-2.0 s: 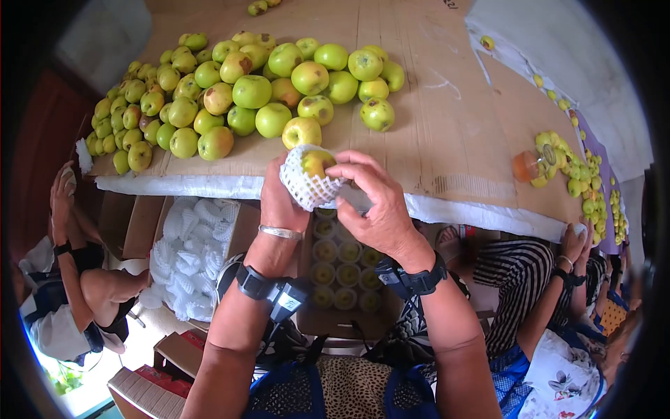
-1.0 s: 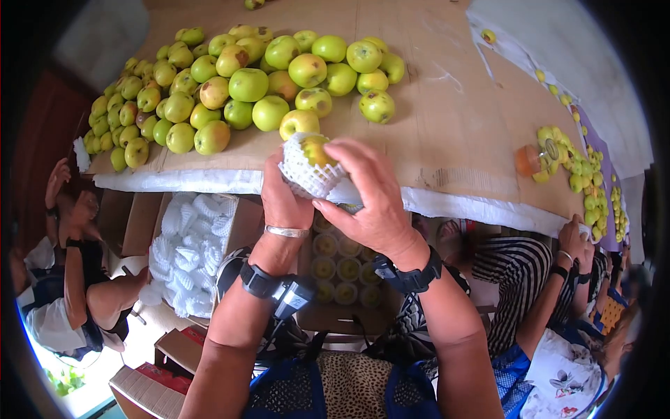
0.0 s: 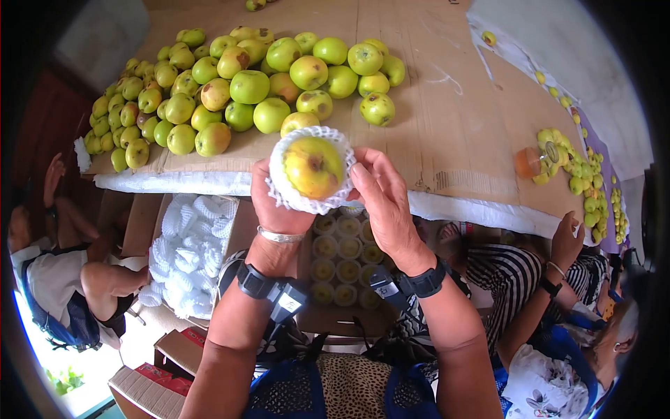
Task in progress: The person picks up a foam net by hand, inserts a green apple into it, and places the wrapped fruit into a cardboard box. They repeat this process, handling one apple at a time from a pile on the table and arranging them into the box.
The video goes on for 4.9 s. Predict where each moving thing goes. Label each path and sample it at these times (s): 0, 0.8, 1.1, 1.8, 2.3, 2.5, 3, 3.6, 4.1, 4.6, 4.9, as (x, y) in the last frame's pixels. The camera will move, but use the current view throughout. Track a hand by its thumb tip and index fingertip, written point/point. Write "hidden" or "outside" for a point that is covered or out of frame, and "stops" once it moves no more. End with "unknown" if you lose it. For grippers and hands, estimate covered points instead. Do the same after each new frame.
yellow-green apple with brown blemish: (313, 168) (328, 168) (330, 170) (335, 172) (344, 182) (348, 183) (358, 204) (367, 239) hidden hidden hidden
white foam net: (287, 186) (328, 200) (335, 203) (340, 205) (343, 213) (348, 213) (359, 232) (365, 253) hidden hidden hidden
left hand: (268, 158)/(300, 137) (285, 145)/(317, 140) (335, 173)/(322, 140) (326, 166)/(338, 148) (341, 179)/(338, 148) (345, 178)/(342, 150) (364, 202)/(359, 172) (369, 240)/(362, 228) (368, 237)/(361, 227) (377, 213)/(369, 211) (373, 208)/(367, 209)
right hand: (353, 166)/(349, 156) (361, 157)/(359, 150) (372, 155)/(363, 157) (371, 158)/(371, 143) (328, 213)/(358, 137) (334, 210)/(360, 135) (353, 225)/(368, 154) (510, 198)/(496, 169) (548, 219)/(519, 180) (534, 229)/(507, 195) (533, 230)/(507, 197)

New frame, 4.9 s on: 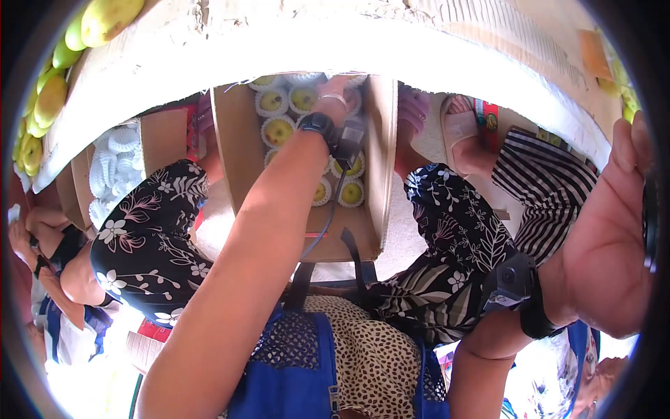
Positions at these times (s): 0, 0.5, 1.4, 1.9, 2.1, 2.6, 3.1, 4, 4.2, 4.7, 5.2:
left hand: (347, 72)/(340, 73) (347, 78)/(335, 71) (295, 99)/(300, 97) (95, 247)/(99, 237) (150, 228)/(137, 228) (144, 251)/(136, 244) (157, 284)/(155, 277) (122, 266)/(113, 267) (112, 257)/(106, 260) (96, 276)/(94, 276) unknown

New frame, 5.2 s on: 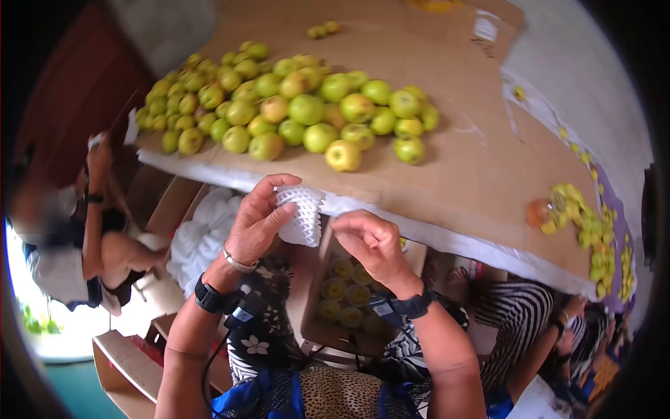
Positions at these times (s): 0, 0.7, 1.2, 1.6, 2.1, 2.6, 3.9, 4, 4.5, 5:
white foam net: (300, 215) (109, 76) (389, 213) (391, 199) (349, 196) (358, 185) (349, 186) (352, 176) (365, 179) (372, 176)
left hand: (295, 207)/(299, 180) (112, 111)/(127, 82) (371, 196)/(379, 177) (375, 176)/(386, 166) (325, 171)/(343, 167) (344, 174)/(355, 170) (326, 167)/(348, 166) (321, 161)/(344, 160) (350, 178)/(342, 168) (353, 195)/(356, 180)
right hand: (339, 238)/(336, 227) (415, 215)/(411, 207) (441, 209)/(430, 209) (393, 206)/(395, 200) (345, 209)/(347, 200) (347, 207)/(349, 200) (351, 207)/(364, 203) (372, 190)/(378, 191) (383, 180)/(390, 183) (401, 172)/(400, 176)

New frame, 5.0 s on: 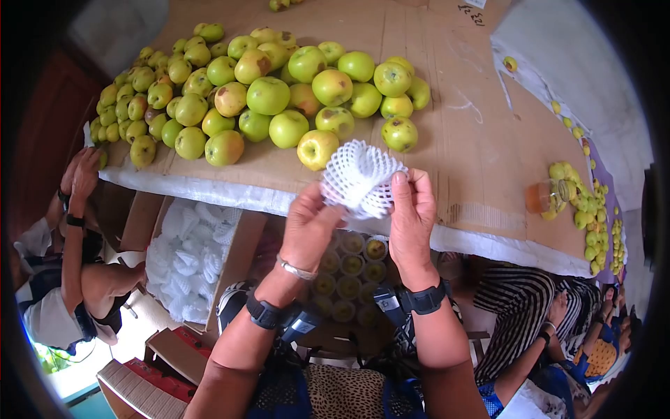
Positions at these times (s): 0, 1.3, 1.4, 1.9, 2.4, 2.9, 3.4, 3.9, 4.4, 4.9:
white foam net: (361, 180) (338, 192) (348, 193) (355, 190) (362, 179) (362, 192) (299, 169) (288, 167) (296, 177) (328, 187)
green apple with dark spots: (399, 134) (399, 134) (399, 134) (399, 134) (399, 134) (399, 134) (399, 134) (391, 157) (400, 156) (379, 171)
left hand: (338, 205)/(340, 184) (305, 189)/(300, 165) (318, 200)/(319, 174) (314, 191)/(308, 172) (318, 193)/(314, 166) (337, 198)/(335, 174) (274, 178)/(262, 155) (263, 176)/(261, 155) (275, 186)/(257, 149) (323, 187)/(307, 144)
right hand: (399, 175)/(397, 179) (355, 195)/(365, 173) (363, 192)/(374, 168) (397, 182)/(424, 150) (373, 195)/(369, 161) (353, 205)/(357, 172) (397, 143)/(420, 123) (382, 174)/(406, 139) (416, 168)/(420, 141) (393, 197)/(401, 157)

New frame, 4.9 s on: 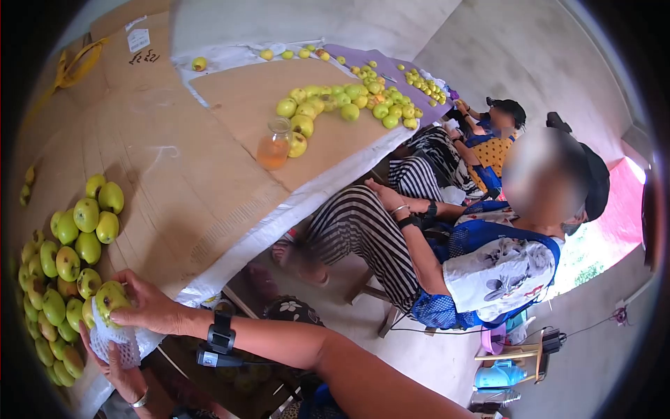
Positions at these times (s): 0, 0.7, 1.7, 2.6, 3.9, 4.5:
white foam net: (112, 337) (121, 341) (115, 328) (122, 353) (94, 337) (92, 337)
green apple with dark spots: (113, 303) (117, 306) (122, 311) (120, 344) (100, 344) (99, 347)
left hand: (105, 344)/(84, 323) (122, 353)/(78, 328) (107, 349)/(80, 321) (96, 347)/(100, 328) (114, 348)/(79, 337) (103, 350)/(83, 339)
right hand: (118, 322)/(110, 283) (118, 317)/(120, 296) (130, 326)/(112, 283) (133, 362)/(108, 321) (114, 337)/(104, 320) (126, 364)/(112, 347)

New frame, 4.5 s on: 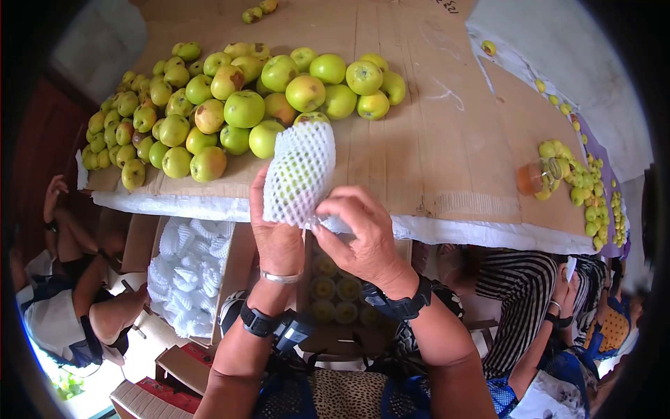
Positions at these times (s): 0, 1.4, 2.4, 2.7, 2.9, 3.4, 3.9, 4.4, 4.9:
white foam net: (299, 175) (324, 168) (304, 217) (313, 220) (304, 210) (315, 219) (317, 219) (322, 225) (316, 218)
green apple with dark spots: (295, 189) (334, 177) (303, 217) (304, 217) (297, 209) (309, 213) (302, 215) (308, 222) (300, 216)
left hand: (303, 197)/(273, 164) (319, 219)/(319, 203) (261, 185)/(279, 162) (269, 185)/(303, 175) (261, 188)/(291, 174) (275, 197)/(308, 178) (275, 191)/(298, 175) (284, 194)/(313, 181) (276, 193)/(292, 183)
right hand: (315, 230)/(324, 206) (340, 198)/(345, 164) (306, 244)/(308, 194) (310, 236)/(319, 195) (311, 231)/(327, 187) (333, 224)/(340, 194) (327, 241)/(336, 200) (314, 239)/(317, 202) (320, 240)/(332, 198)

